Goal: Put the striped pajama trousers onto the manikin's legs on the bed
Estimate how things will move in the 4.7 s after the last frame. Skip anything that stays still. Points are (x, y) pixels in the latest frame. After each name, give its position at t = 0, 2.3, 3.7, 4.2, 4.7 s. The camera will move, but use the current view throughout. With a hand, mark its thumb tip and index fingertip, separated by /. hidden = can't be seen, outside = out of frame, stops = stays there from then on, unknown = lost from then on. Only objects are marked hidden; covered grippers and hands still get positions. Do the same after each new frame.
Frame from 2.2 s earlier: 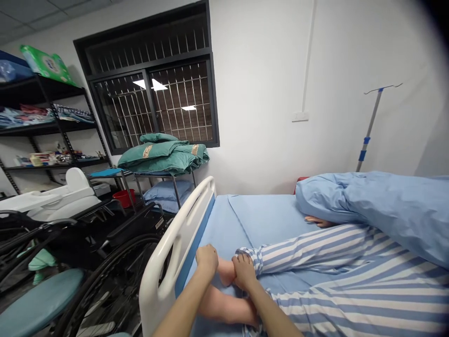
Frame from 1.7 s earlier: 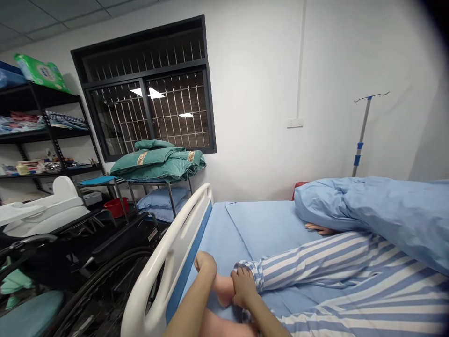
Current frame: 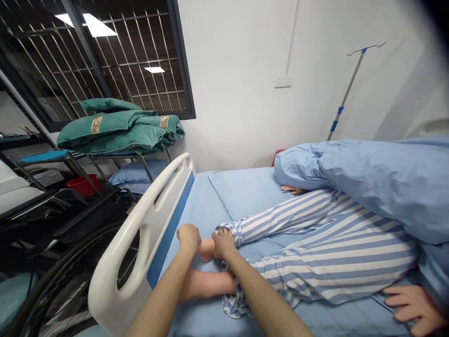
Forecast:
left hand: (194, 235)/(193, 237) (194, 236)/(193, 237) (194, 232)/(191, 232) (189, 231)/(184, 236) (191, 236)/(186, 231)

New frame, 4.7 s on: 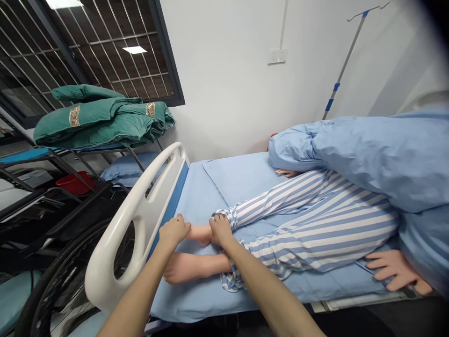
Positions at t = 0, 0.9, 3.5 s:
left hand: (185, 225)/(181, 220) (174, 254)/(176, 246) (182, 247)/(176, 255)
right hand: (213, 237)/(211, 223) (200, 266)/(203, 243) (210, 281)/(211, 259)

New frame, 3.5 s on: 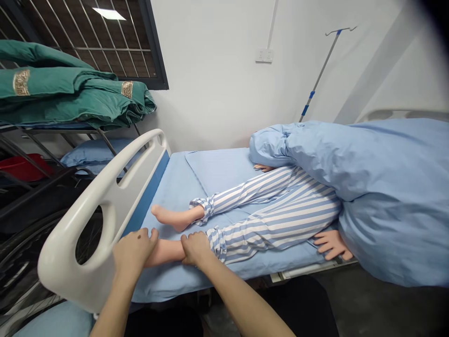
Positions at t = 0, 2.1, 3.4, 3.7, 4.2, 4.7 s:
left hand: (154, 232)/(149, 240) (148, 244)/(137, 235) (154, 229)/(149, 234) (152, 239)/(149, 242) unknown

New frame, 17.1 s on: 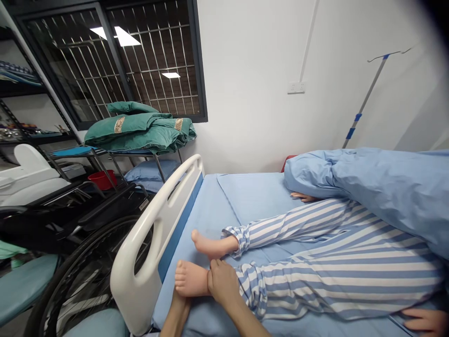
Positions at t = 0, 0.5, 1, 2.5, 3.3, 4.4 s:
left hand: (181, 268)/(187, 271) (181, 267)/(189, 267) (181, 268)/(188, 264) (180, 266)/(183, 272) (194, 281)/(191, 299) (222, 276)/(218, 277)
right hand: (214, 271)/(212, 271) (214, 271)/(212, 272) (213, 271)/(212, 272) (214, 271)/(212, 271) (214, 271)/(212, 271) (284, 259)/(283, 262)

